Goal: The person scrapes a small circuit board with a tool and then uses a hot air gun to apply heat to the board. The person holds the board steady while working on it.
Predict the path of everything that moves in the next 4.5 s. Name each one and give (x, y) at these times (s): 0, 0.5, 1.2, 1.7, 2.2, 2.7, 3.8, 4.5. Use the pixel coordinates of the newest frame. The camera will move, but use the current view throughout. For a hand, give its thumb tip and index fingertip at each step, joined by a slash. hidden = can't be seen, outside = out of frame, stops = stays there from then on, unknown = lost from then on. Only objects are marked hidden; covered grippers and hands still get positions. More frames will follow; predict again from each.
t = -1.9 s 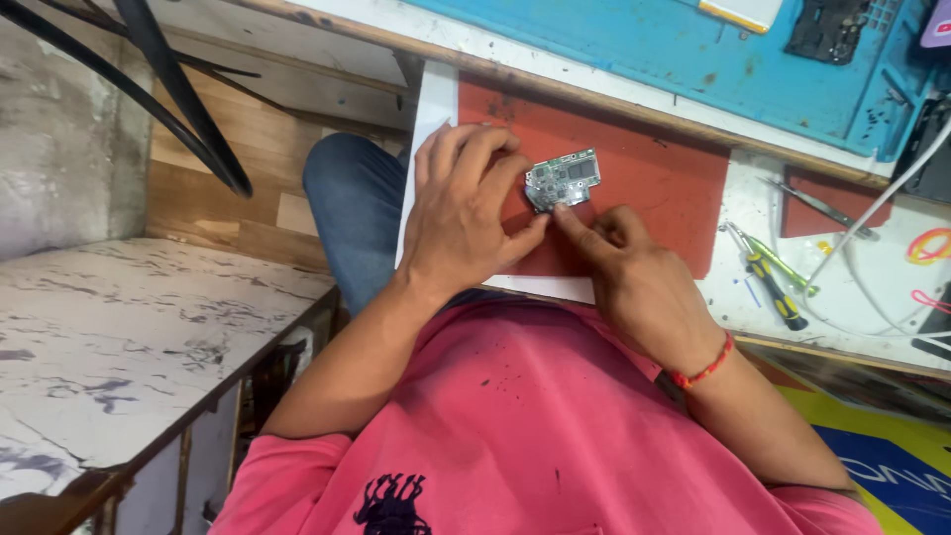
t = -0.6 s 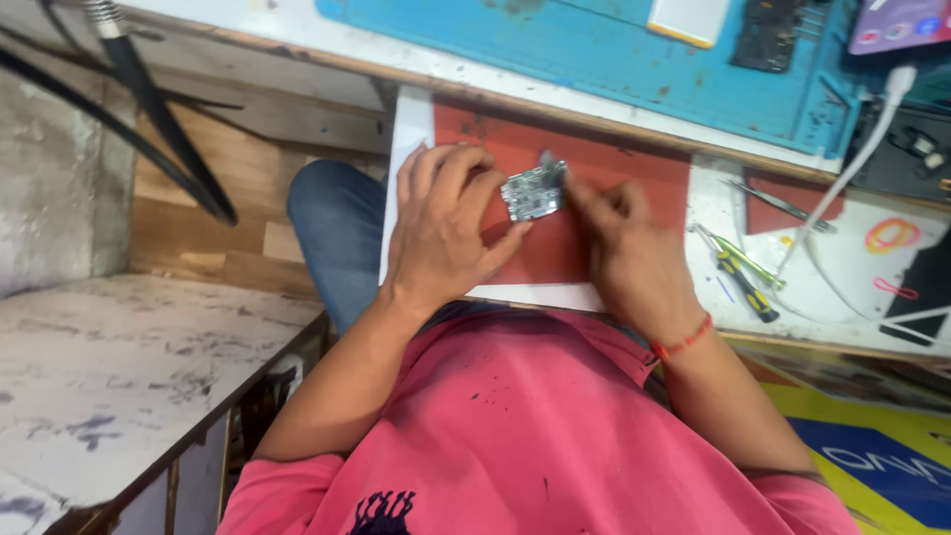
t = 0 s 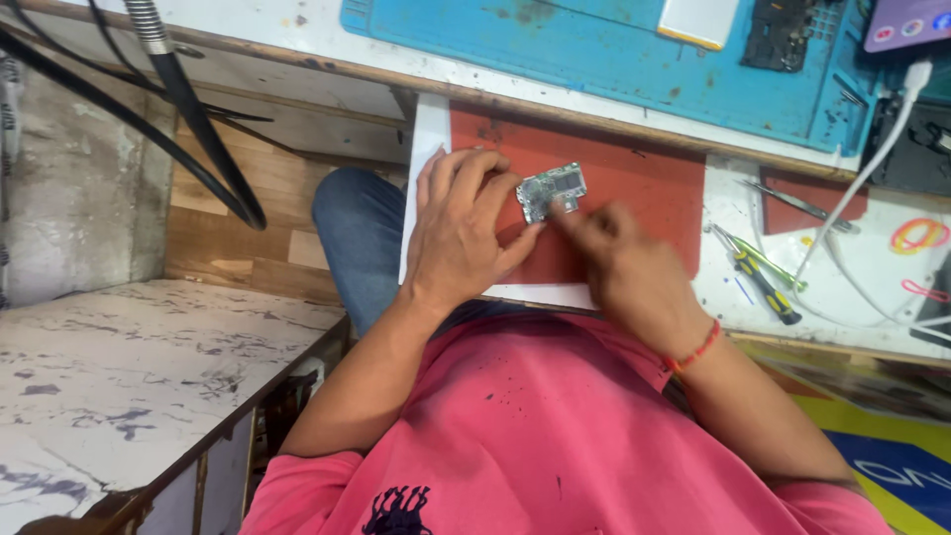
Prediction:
teal and purple toothbrush: (548, 205) (545, 207) (551, 183) (572, 199) (566, 180) (564, 163) (579, 165) (576, 173)
right hand: (598, 245)/(560, 196) (598, 250)/(566, 201) (592, 252)/(557, 199) (606, 271)/(579, 223) (596, 254)/(574, 202) (601, 249)/(578, 198) (609, 248)/(579, 195) (604, 233)/(577, 192)

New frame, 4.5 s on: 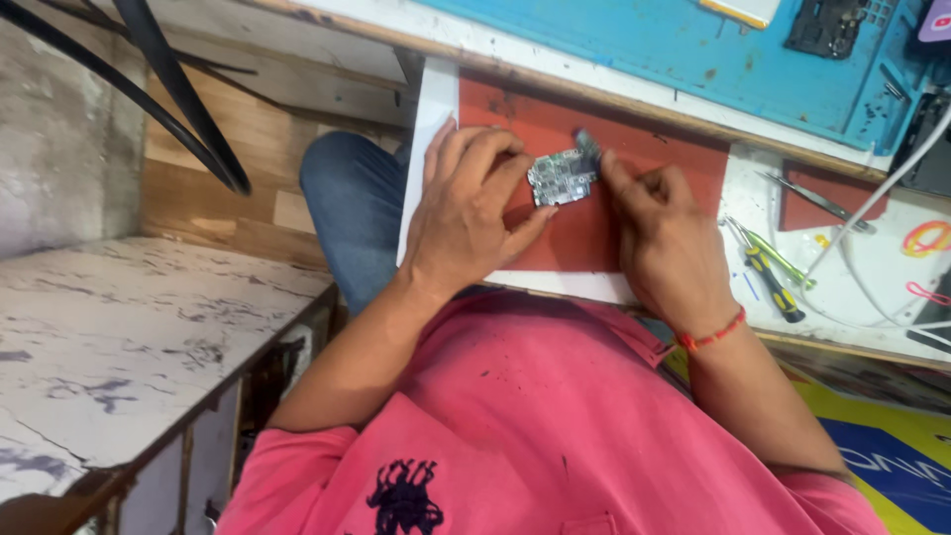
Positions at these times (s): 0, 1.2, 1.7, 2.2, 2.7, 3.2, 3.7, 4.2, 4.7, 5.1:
teal and purple toothbrush: (594, 155) (628, 179) (729, 238) stops
black hot air gun with hose: (143, 27) (143, 27) (301, 116) (422, 184) (517, 237) (453, 266) (410, 235) (427, 243) (430, 246) (413, 228)
left hand: (548, 213)/(530, 163) (527, 201)/(496, 133) unknown
right hand: (620, 220)/(597, 175) (644, 227)/(638, 177) (761, 281)/(821, 236) (736, 294)/(828, 231) (579, 263)/(611, 198) (554, 285)/(587, 217) (619, 215)/(606, 140) (610, 204)/(592, 154) (601, 200)/(587, 149) (595, 201)/(586, 156)

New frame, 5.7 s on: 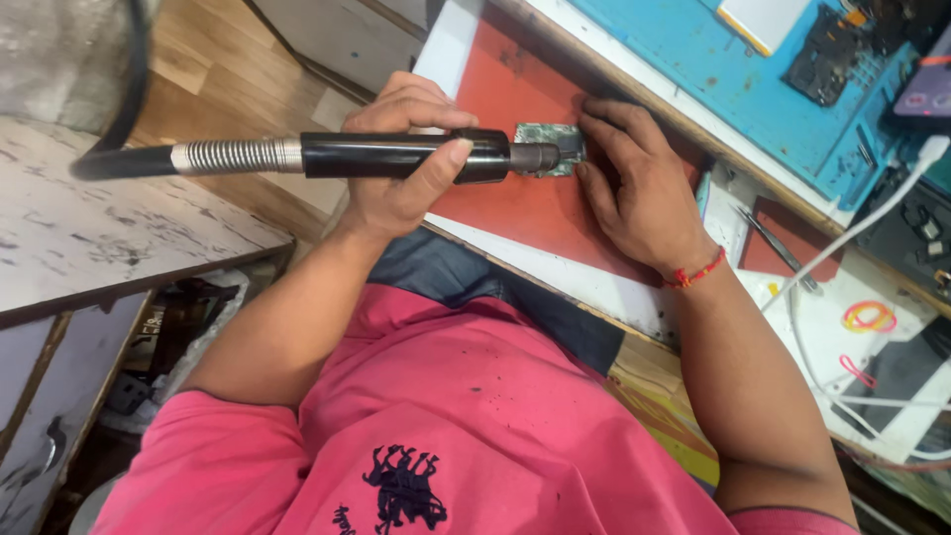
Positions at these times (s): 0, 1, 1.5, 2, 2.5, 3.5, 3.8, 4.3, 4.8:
small green circuit board: (553, 146) (551, 157) (554, 147) (554, 150) (553, 157) (553, 173) (549, 165) (549, 154) (551, 169)
black hot air gun with hose: (404, 155) (418, 170) (407, 147) (407, 134) (422, 168) (411, 151) (417, 177) stops
left hand: (462, 137)/(458, 115) (470, 146)/(466, 118) (479, 156)/(470, 124) (478, 147)/(469, 114) (481, 166)/(472, 137) (477, 144)/(469, 117) (482, 182)/(476, 155) (473, 165)/(466, 137) (469, 151)/(458, 124)

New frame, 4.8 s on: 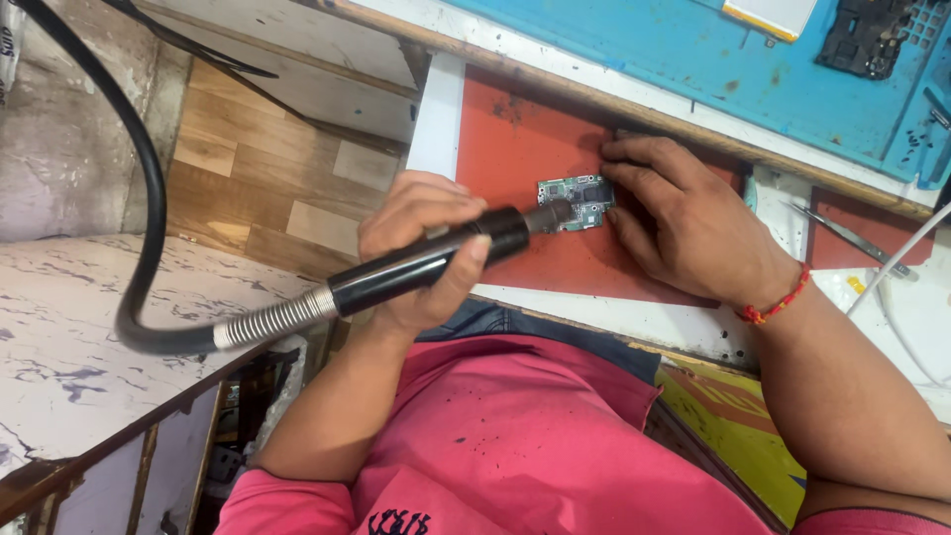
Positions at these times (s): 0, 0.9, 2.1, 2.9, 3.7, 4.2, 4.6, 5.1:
black hot air gun with hose: (428, 262) (437, 254) (436, 262) (425, 246) (399, 249) (410, 243) (427, 261) (427, 256)
left hand: (480, 229)/(465, 202) (497, 239)/(477, 202) (485, 230)/(472, 207) (492, 237)/(477, 210) (468, 240)/(452, 205) (476, 238)/(462, 206) (486, 242)/(466, 203) (491, 240)/(470, 204)

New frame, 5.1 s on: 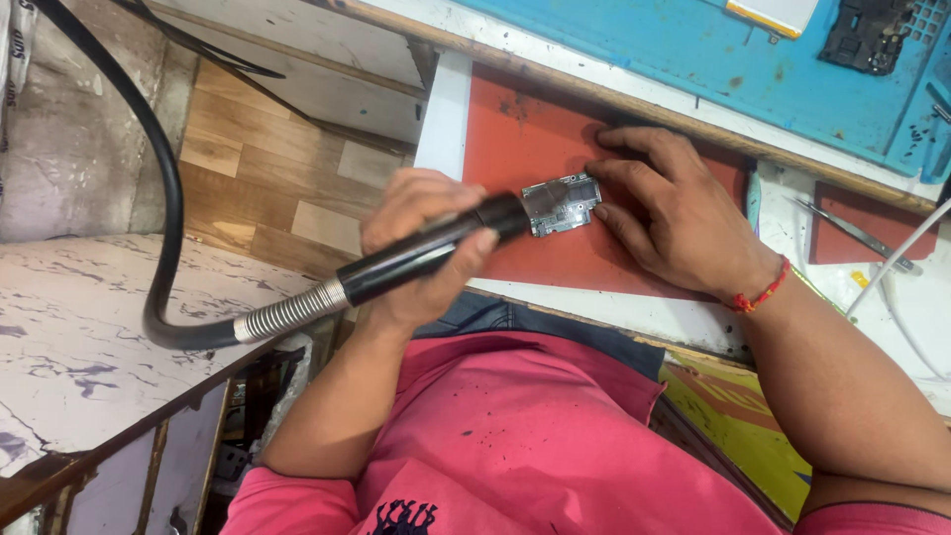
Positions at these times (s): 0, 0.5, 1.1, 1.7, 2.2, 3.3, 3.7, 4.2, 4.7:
left hand: (494, 234)/(473, 199) (493, 256)/(478, 221) (498, 259)/(484, 226) (487, 241)/(468, 208) (487, 245)/(472, 209) (475, 235)/(454, 202) (483, 240)/(461, 207) (475, 229)/(458, 201) (489, 241)/(470, 206)

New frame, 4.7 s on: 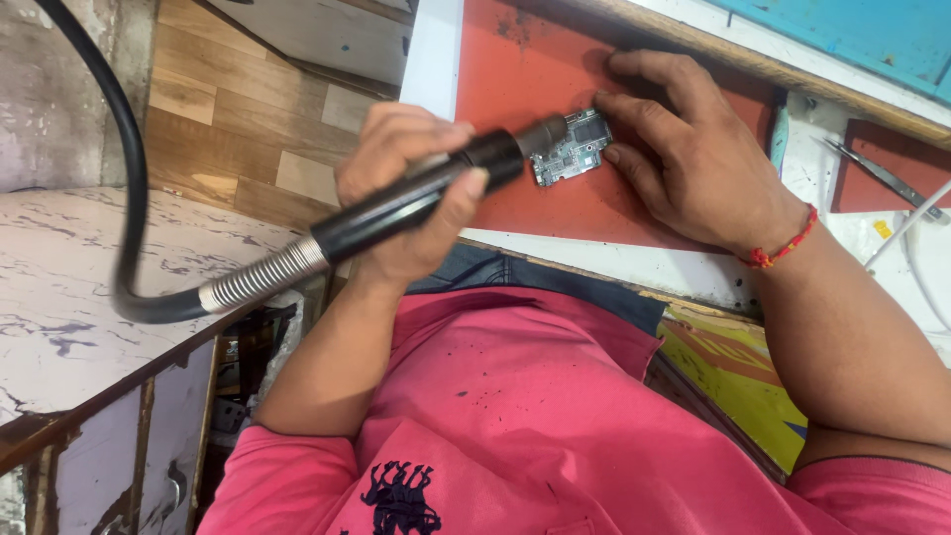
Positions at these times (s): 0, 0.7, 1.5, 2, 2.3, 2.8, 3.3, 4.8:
small green circuit board: (572, 149) (569, 147) (570, 145) (577, 127) (577, 124) (585, 129) (590, 134) (577, 138)
black hot air gun with hose: (418, 198) (408, 196) (396, 185) (399, 196) (415, 212) (404, 198) (407, 191) (428, 204)
left hand: (489, 186)/(467, 146) (477, 176)/(457, 141) (469, 176)/(454, 147) (468, 186)/(454, 153) (475, 186)/(458, 154) (459, 162)/(442, 136) (467, 169)/(453, 145) (483, 178)/(472, 145)

